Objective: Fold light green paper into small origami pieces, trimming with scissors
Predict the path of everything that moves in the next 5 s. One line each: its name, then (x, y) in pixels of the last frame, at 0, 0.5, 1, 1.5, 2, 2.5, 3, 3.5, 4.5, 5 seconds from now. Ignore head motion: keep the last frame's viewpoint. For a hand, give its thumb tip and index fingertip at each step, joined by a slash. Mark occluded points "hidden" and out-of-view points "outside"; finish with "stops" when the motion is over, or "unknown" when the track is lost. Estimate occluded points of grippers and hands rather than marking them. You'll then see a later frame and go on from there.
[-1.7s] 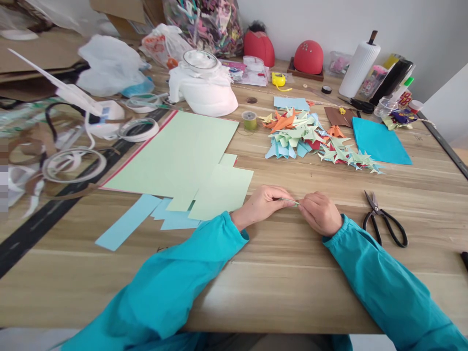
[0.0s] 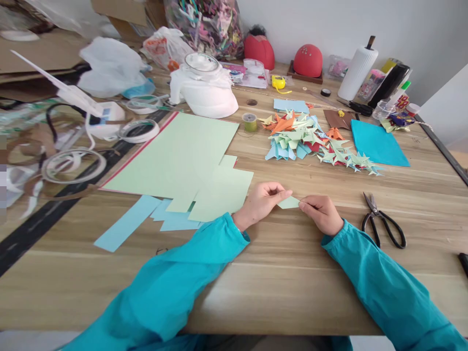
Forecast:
left hand: (294, 192)/(286, 202) (294, 190)/(296, 189) (295, 191)/(294, 187) (299, 198)/(295, 198) (298, 199)/(289, 206) (297, 202)/(296, 195) (290, 189)/(293, 200) (296, 198)/(295, 205) (295, 202)/(298, 200) (294, 204)/(295, 211)
right hand: (299, 204)/(303, 217) (302, 197)/(303, 208) (301, 196)/(302, 208) (297, 206)/(297, 216) (297, 205)/(300, 218) (301, 207)/(298, 212) (300, 206)/(296, 212) (300, 205)/(298, 214) (299, 203)/(296, 201) (304, 205)/(295, 208)

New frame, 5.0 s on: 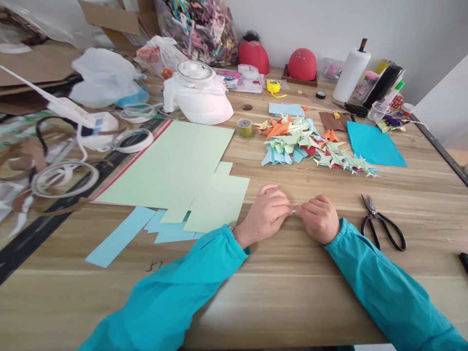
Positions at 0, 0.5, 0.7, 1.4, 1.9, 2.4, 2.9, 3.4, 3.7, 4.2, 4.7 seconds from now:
small folded light green paper: (293, 210) (294, 206) (294, 206) (295, 209) (296, 208) (296, 206) (296, 206) (296, 205) (296, 205) (297, 202) (290, 200)
left hand: (291, 210)/(292, 216) (289, 207)/(294, 211) (289, 206)/(294, 209) (292, 209)/(297, 213) (289, 206)/(295, 210) (289, 205)/(294, 209) (289, 206)/(295, 209) (288, 203)/(293, 207) (288, 203)/(293, 207) (290, 204)/(295, 203) (291, 205)/(294, 191)
right hand: (302, 210)/(293, 213) (297, 209)/(292, 207) (297, 207)/(295, 208) (299, 210)/(296, 214) (298, 209)/(296, 214) (296, 210)/(294, 208) (297, 208)/(294, 210) (298, 207)/(295, 210) (297, 208)/(296, 215) (300, 206)/(298, 192) (303, 200)/(301, 197)

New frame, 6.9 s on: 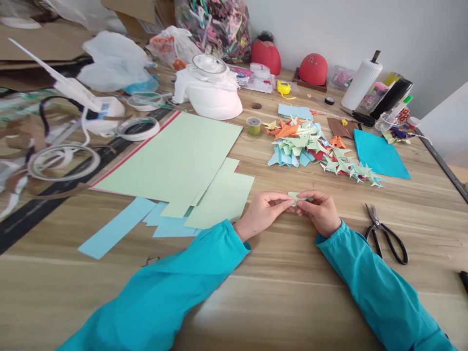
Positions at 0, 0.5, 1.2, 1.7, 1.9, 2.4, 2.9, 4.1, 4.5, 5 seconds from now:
left hand: (297, 203)/(299, 205) (297, 200)/(294, 202) (296, 198)/(291, 202) (293, 197)/(284, 195) (291, 193)/(286, 195) (296, 202)/(292, 202) (296, 202)/(291, 203) (296, 203)/(288, 194) stops

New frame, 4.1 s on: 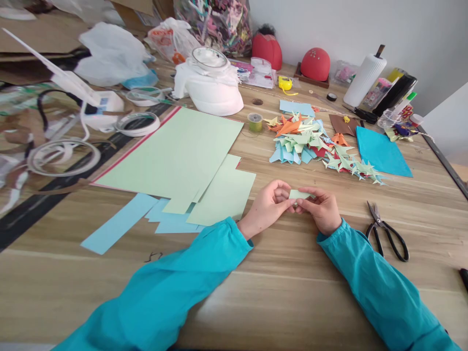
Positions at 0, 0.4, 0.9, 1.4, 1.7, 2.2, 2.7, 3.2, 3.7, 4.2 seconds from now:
small folded light green paper: (298, 195) (298, 196) (298, 196) (302, 192) (300, 193) (297, 184) (293, 184) (295, 195) stops
left hand: (298, 200)/(290, 191) (297, 200)/(291, 191) (298, 199)/(291, 192) (290, 191)/(288, 187) (290, 204)/(297, 205) (286, 192)/(286, 195) (298, 196)/(282, 191) (302, 204)/(304, 187) (296, 198)/(296, 184) (297, 194)/(297, 188)
right hand: (297, 202)/(297, 190) (299, 201)/(299, 189) (300, 200)/(299, 190) (301, 197)/(303, 184) (298, 198)/(296, 189) (305, 201)/(302, 181) (300, 197)/(299, 191) (306, 199)/(302, 202) (301, 202)/(299, 194) (298, 199)/(295, 198)

